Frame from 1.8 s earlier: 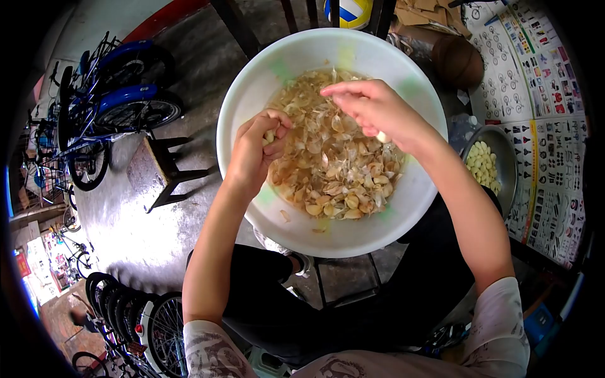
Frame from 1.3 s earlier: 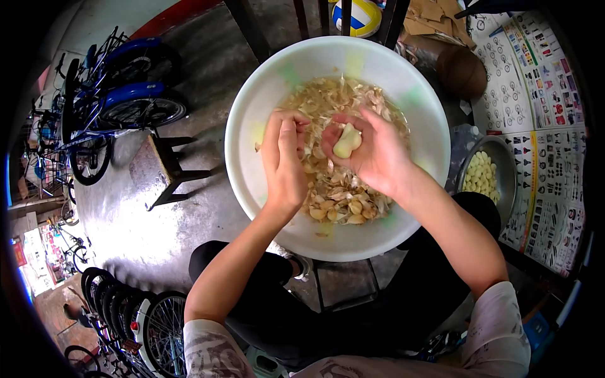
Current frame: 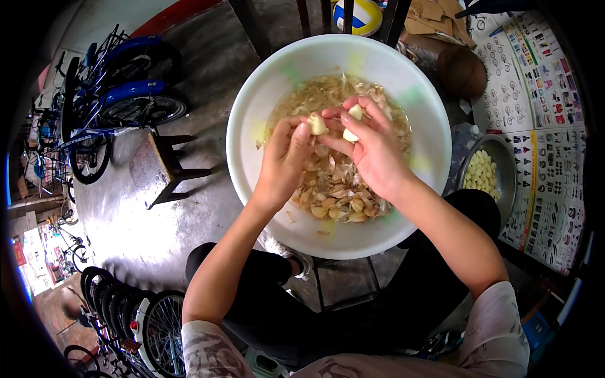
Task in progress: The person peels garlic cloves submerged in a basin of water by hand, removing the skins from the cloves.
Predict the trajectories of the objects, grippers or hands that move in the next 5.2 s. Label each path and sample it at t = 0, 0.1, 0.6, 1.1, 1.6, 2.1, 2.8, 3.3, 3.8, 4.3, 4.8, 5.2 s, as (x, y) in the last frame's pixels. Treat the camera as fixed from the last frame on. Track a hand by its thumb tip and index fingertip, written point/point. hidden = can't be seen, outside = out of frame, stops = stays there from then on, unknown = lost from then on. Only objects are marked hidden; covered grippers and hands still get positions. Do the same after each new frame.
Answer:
bunch of peeled garlic cloves: (353, 124) (352, 124) (342, 126) (407, 140) (474, 160) (525, 181) hidden hidden hidden hidden hidden hidden
peeled garlic clove: (317, 124) (316, 127) (282, 130) (277, 114) hidden hidden hidden hidden hidden hidden hidden hidden
clump of wet garlic skins and cloves: hidden hidden hidden hidden hidden hidden hidden (318, 103) (326, 94) (320, 101) (317, 89) (321, 92)
left hand: (303, 124)/(312, 123) (293, 120)/(308, 124) (299, 117)/(299, 124) (296, 104)/(294, 110) (362, 153)/(363, 139) (293, 115)/(291, 93) (294, 126)/(292, 97) (307, 129)/(304, 90) (322, 107)/(313, 84) (284, 89)/(305, 83) (302, 81)/(306, 78) (304, 75)/(319, 80)
right hand: (345, 115)/(345, 107) (343, 116)/(342, 110) (322, 126)/(325, 125) (334, 119)/(328, 126) (365, 116)/(335, 120) (534, 146)/(527, 165) (440, 118)/(436, 105) (323, 100)/(330, 82) (335, 96)/(337, 82) (345, 86)/(328, 87) (336, 80)/(325, 75) (330, 78)/(314, 76)

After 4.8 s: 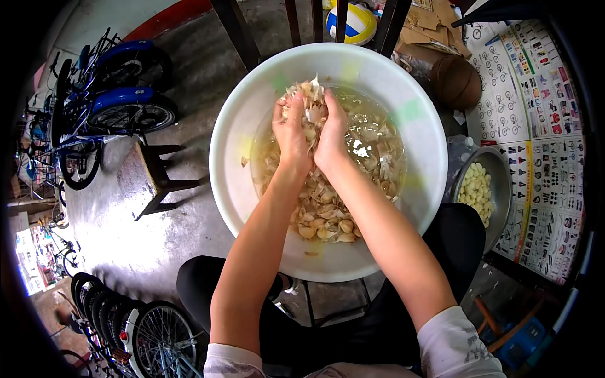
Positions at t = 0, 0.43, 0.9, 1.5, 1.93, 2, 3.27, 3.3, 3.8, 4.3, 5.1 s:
clump of wet garlic skins and cloves: (307, 102) (310, 105) (302, 110) (299, 116) (301, 109) (302, 110) (300, 107) (300, 105) (302, 104) (293, 108) (281, 111)
left hand: (291, 93)/(295, 90) (293, 87)/(309, 93) (275, 91)/(296, 81) (284, 103)/(287, 97) (292, 104)/(294, 96) (291, 104)/(293, 96) (284, 107)/(292, 93) (281, 110)/(289, 92) (284, 115)/(287, 99) (282, 109)/(278, 105) (287, 119)/(289, 99)
right hand: (327, 92)/(316, 86) (321, 91)/(304, 88) (327, 94)/(306, 97) (315, 102)/(302, 104) (317, 107)/(307, 100) (318, 109)/(308, 103) (325, 116)/(305, 93) (326, 118)/(305, 93) (332, 106)/(317, 96) (331, 123)/(321, 90) (355, 132)/(345, 118)

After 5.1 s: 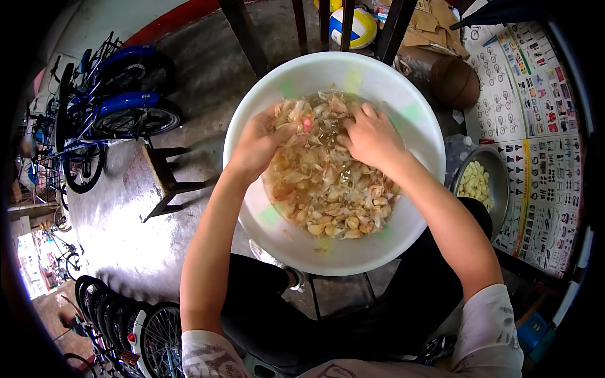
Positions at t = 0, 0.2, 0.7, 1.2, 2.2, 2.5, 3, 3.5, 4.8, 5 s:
plump garlic clove: hidden hidden hidden hidden (298, 127) (304, 125) (319, 136) (321, 124) stops
left hand: (297, 124)/(298, 105) (293, 120)/(296, 112) (287, 128)/(279, 111) (277, 140)/(274, 124) (298, 136)/(293, 120) (302, 135)/(297, 129) (314, 143)/(310, 133) (303, 128)/(303, 124) (313, 135)/(317, 122) (317, 141)/(320, 126)
right hand: (359, 135)/(349, 121) (359, 127)/(352, 121) (365, 137)/(360, 131) (362, 140)/(360, 134) (354, 155)/(343, 146) (342, 138)/(342, 137) (328, 143)/(323, 139) (326, 122)/(316, 130) (326, 129)/(329, 142) (326, 127)/(326, 140)

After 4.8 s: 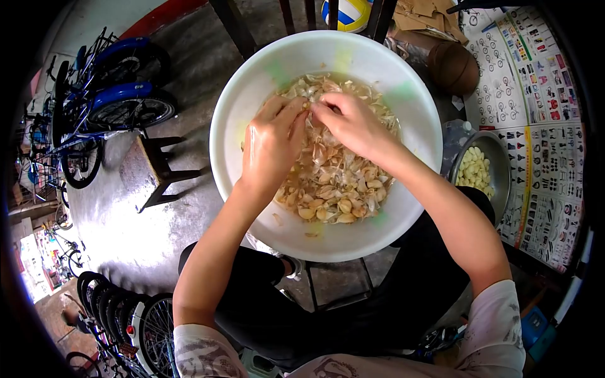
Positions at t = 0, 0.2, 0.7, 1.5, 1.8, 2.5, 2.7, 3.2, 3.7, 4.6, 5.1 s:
plump garlic clove: (308, 106) (305, 105) (299, 102) (288, 98) (298, 105) (304, 104) (300, 100) (291, 95) (304, 87) hidden hidden
left hand: (299, 114)/(303, 100) (304, 120)/(306, 103) (306, 119)/(307, 105) (282, 102)/(282, 95) (286, 99)/(291, 98) (291, 103)/(295, 96) (289, 98)/(291, 96) (268, 91)/(281, 96) (294, 98)/(285, 82) (282, 103)/(299, 94) (288, 102)/(301, 101)
right hand: (312, 107)/(317, 122) (311, 105)/(313, 119) (314, 109)/(313, 117) (306, 100)/(310, 97) (303, 107)/(309, 106) (310, 113)/(319, 112) (310, 106)/(313, 105) (299, 99)/(296, 86) (311, 102)/(314, 99) (316, 106)/(324, 103) (321, 92)/(328, 86)

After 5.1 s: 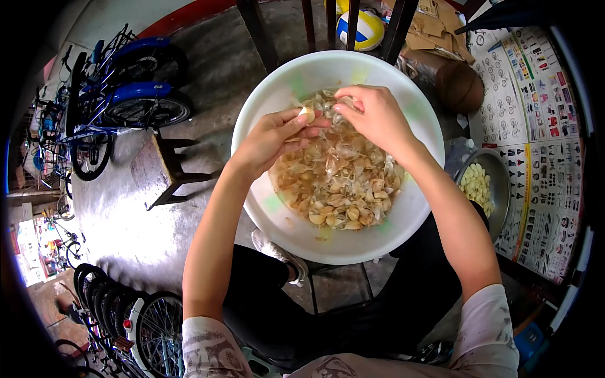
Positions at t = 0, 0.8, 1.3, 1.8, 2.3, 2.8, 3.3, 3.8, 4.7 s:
pale garlic clove: (306, 114) (315, 122) (318, 115) (316, 115) (313, 113) (318, 118) (295, 103) hidden hidden
left hand: (309, 115)/(319, 114) (323, 134)/(323, 131) (316, 119)/(320, 112) (315, 128)/(313, 112) (306, 115)/(310, 111) (317, 129)/(320, 109) (297, 109)/(296, 96) (298, 120)/(302, 125) (313, 117)/(315, 104)
right hand: (338, 108)/(345, 102) (329, 120)/(333, 119) (327, 114)/(332, 111) (330, 117)/(330, 114) (333, 121)/(334, 118) (328, 121)/(331, 120) (327, 125)/(333, 129) (335, 126)/(327, 125) (327, 112)/(322, 100)

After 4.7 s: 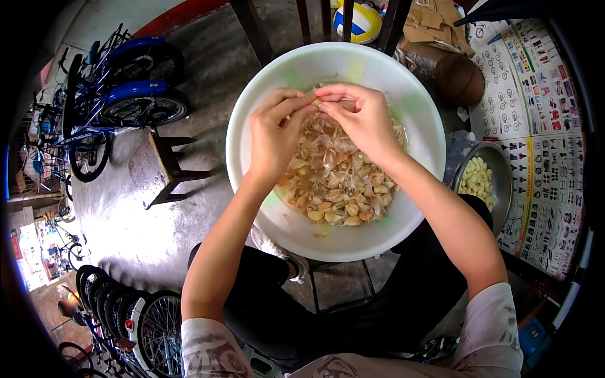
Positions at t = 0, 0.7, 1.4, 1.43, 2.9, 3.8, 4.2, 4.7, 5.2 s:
small slender garlic clove: (317, 101) (319, 102) (321, 98) (320, 98) (315, 111) (304, 106) (300, 109) (308, 112) (311, 117)
left hand: (308, 111)/(310, 97) (306, 112)/(312, 100) (311, 116)/(316, 104) (311, 116)/(317, 102) (317, 119)/(320, 108) (300, 107)/(306, 98) (290, 102)/(303, 99) (301, 105)/(307, 104) (305, 111)/(308, 105)
right hand: (323, 105)/(317, 93) (327, 109)/(317, 92) (328, 117)/(321, 95) (328, 116)/(320, 94) (324, 109)/(319, 104) (321, 113)/(316, 104) (313, 121)/(315, 114) (316, 120)/(314, 129) (319, 123)/(318, 129)

